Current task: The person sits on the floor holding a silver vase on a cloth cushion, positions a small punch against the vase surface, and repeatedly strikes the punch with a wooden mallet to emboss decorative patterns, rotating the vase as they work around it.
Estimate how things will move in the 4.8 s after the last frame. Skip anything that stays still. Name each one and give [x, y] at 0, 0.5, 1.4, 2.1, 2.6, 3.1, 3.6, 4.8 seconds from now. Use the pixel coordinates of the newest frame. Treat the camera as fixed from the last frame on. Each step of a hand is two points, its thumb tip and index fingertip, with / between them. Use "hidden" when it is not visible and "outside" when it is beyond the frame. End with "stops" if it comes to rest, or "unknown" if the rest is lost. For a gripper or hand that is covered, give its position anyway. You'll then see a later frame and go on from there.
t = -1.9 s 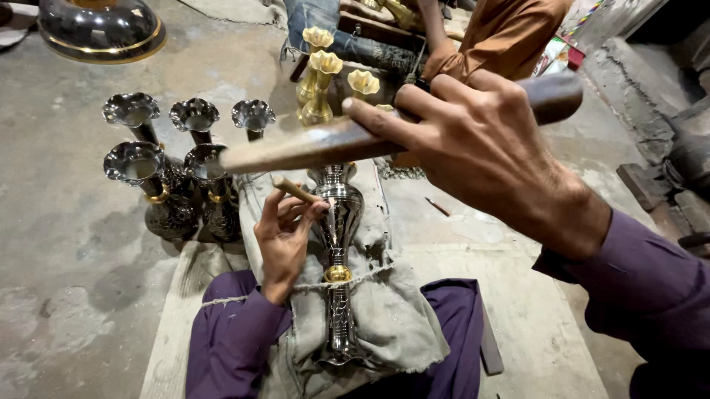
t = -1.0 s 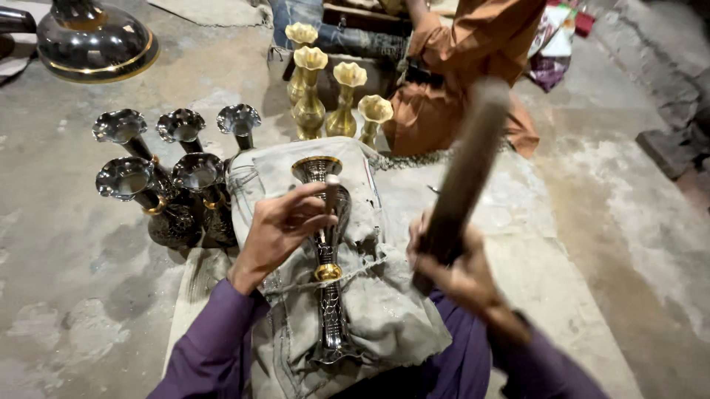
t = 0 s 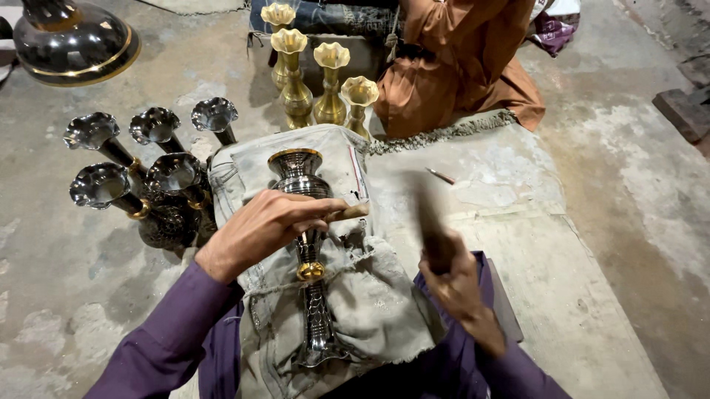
flat wooden mallet stick: [429, 222] [416, 191] [371, 169] [308, 124] [401, 121] [438, 192] [407, 186] [417, 169]
small metal punch: [343, 214] [326, 201] [284, 202] [293, 197] [325, 197] [341, 210] [326, 200] [336, 199]
left hand: [320, 225]/[344, 199] [318, 219]/[322, 188] [300, 216]/[273, 184] [303, 213]/[290, 183] [316, 220]/[320, 183] [326, 230]/[341, 199] [319, 217]/[330, 187] [324, 219]/[335, 192]
right hand: [422, 255]/[431, 234] [429, 232]/[426, 187] [429, 171]/[385, 149] [393, 162]/[366, 110] [415, 194]/[418, 170] [420, 240]/[421, 219] [417, 240]/[428, 204] [430, 211]/[441, 179]

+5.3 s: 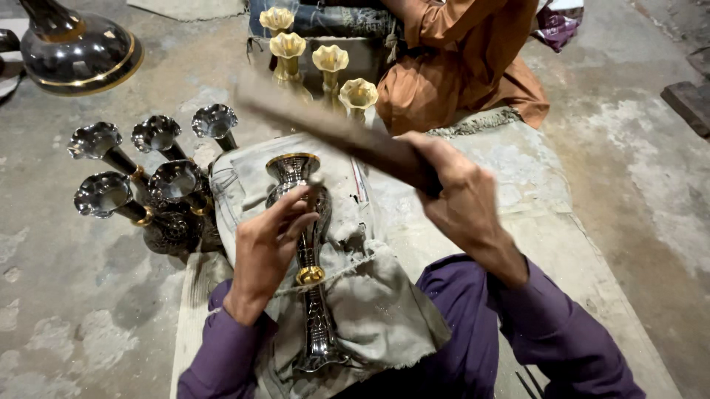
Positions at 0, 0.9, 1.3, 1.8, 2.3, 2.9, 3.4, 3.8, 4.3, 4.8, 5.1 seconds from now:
flat wooden mallet stick: [349, 139] [323, 148] [352, 176] [372, 165] [404, 186] [413, 206] [472, 191] [434, 192] [364, 153] [386, 160] [387, 167]
small metal punch: [312, 197] [286, 212] [294, 210] [323, 194] [344, 201] [340, 198] [354, 208] [345, 202] [309, 197] [290, 208] [288, 220]
left hand: [312, 218]/[308, 185] [298, 220]/[277, 197] [303, 221]/[285, 201] [319, 218]/[322, 188] [334, 223]/[343, 191] [328, 218]/[338, 184] [330, 218]/[357, 193] [330, 215]/[345, 190] [310, 214]/[305, 181] [303, 214]/[284, 193] [306, 222]/[283, 209]
right hand: [422, 173]/[408, 137] [404, 166]/[386, 124] [400, 164]/[375, 146] [429, 190]/[422, 166] [434, 231]/[432, 201] [416, 251]/[425, 221] [422, 236]/[429, 216] [424, 220]/[433, 207] [431, 165]/[421, 141] [447, 165]/[419, 137] [431, 165]/[394, 143]

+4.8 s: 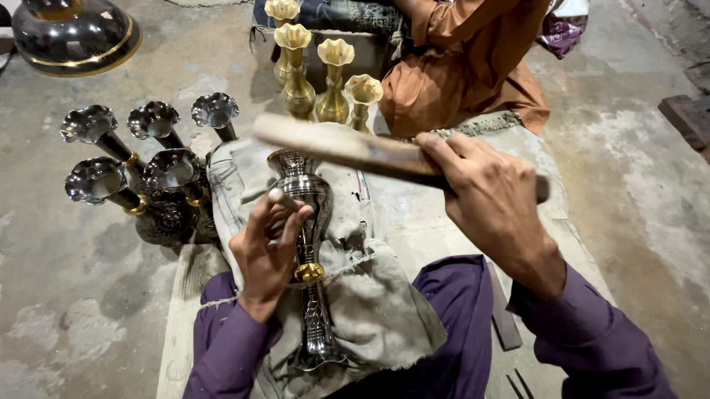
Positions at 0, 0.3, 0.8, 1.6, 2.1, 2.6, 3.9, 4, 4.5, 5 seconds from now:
flat wooden mallet stick: [388, 157] [389, 165] [372, 189] [381, 181] [383, 173] [386, 176] [398, 182] [410, 171] [405, 182] [387, 167]
small metal punch: [288, 203] [286, 214] [281, 229] [302, 207] [323, 193] [339, 190] [351, 193] [353, 194] [355, 192] [334, 183]
left hand: [301, 209]/[283, 187] [304, 217]/[281, 203] [299, 224]/[278, 205] [309, 213]/[299, 204] [319, 209]/[321, 175] [330, 211]/[339, 176] [335, 210]/[358, 178] [333, 211]/[355, 181] [332, 204]/[354, 179] [328, 197]/[336, 172]
right hand: [450, 165]/[424, 136] [434, 165]/[398, 141] [401, 171]/[357, 153] [423, 173]/[398, 153] [427, 181]/[417, 159] [432, 200]/[424, 175] [414, 233]/[429, 194] [423, 228]/[442, 192] [434, 234]/[439, 206] [435, 211]/[437, 176]

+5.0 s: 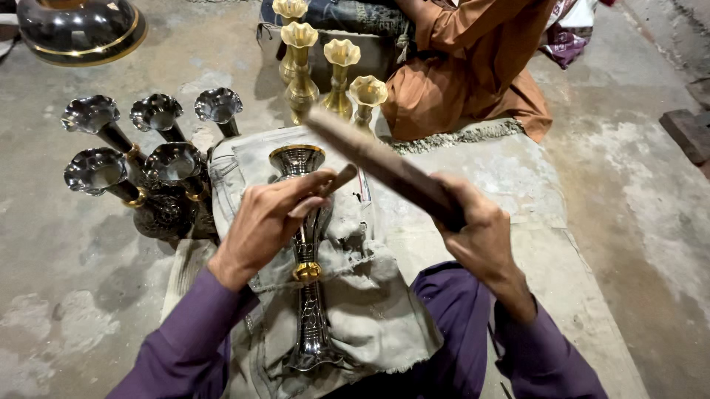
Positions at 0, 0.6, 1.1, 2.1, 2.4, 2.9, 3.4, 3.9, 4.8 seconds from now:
flat wooden mallet stick: [388, 168] [348, 168] [361, 172] [351, 179] [351, 157] [366, 155] [376, 158] [399, 181] [416, 184]
small metal punch: [335, 183] [297, 192] [290, 196] [290, 209] [310, 187] [319, 183] [329, 185] [339, 184] [353, 185]
left hand: [329, 196]/[338, 172] [304, 206]/[286, 178] [307, 208]/[280, 178] [307, 204]/[294, 187] [313, 198]/[306, 170] [319, 202]/[312, 171] [325, 203]/[326, 172] [328, 202]/[336, 177] [335, 202]/[358, 169]
right hand: [434, 214]/[438, 180] [423, 169]/[383, 143] [425, 174]/[394, 148] [417, 163]/[390, 147] [428, 156]/[417, 134] [443, 169]/[430, 143] [439, 192]/[430, 160] [442, 225]/[438, 193] [448, 224]/[453, 190]

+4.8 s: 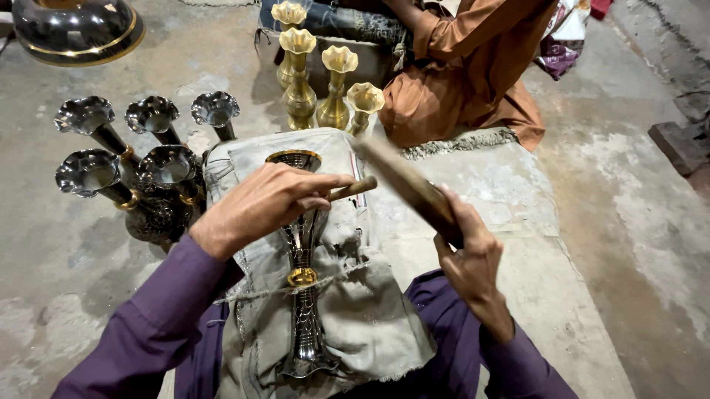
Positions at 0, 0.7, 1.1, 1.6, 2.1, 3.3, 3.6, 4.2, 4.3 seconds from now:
flat wooden mallet stick: [412, 191] [385, 154] [301, 124] [279, 176] [326, 164] [318, 136] [339, 145] [396, 167] [354, 135]
small metal punch: [349, 191] [321, 178] [285, 196] [278, 210] [274, 205] [292, 186] [299, 190] stops
left hand: [331, 208]/[355, 175] [318, 197]/[323, 164] [300, 207]/[272, 178] [302, 212]/[278, 200] [300, 209]/[266, 194] [304, 204]/[284, 173] [305, 203]/[292, 174] [308, 204]/[299, 183] [307, 205]/[298, 178]
right hand: [443, 231]/[448, 197] [442, 184]/[436, 146] [403, 160]/[389, 113] [379, 171]/[344, 126] [401, 147]/[346, 125] [404, 151]/[376, 106] [415, 151]/[396, 112] [439, 154]/[402, 136] [428, 156]/[420, 123]

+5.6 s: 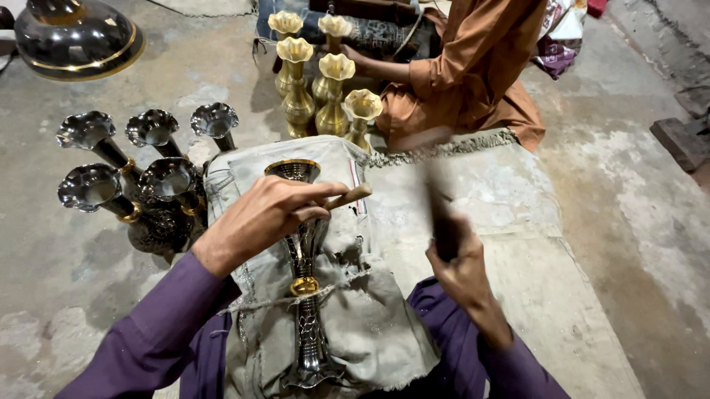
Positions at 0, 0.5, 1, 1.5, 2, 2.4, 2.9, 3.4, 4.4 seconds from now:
flat wooden mallet stick: [439, 205] [411, 238] [399, 244] [418, 235] [432, 234] [412, 218] [409, 182] [414, 163] [351, 143]
small metal punch: [345, 198] [351, 215] [355, 203] [356, 213] [353, 211] [349, 203] [328, 181] [316, 175] [281, 189]
left hand: [329, 216]/[348, 188] [334, 222]/[353, 203] [334, 218]/[357, 191] [334, 219]/[361, 201] [331, 219]/[354, 199] [327, 216]/[349, 192] [318, 203]/[325, 166] [309, 197]/[313, 167] [301, 200]/[281, 179]
right hand: [430, 241]/[440, 223] [422, 272]/[428, 250] [416, 278]/[416, 246] [419, 263]/[426, 248] [417, 258]/[428, 246] [428, 256]/[433, 234] [452, 216]/[444, 176] [455, 179]/[416, 138] [385, 130]/[338, 106]

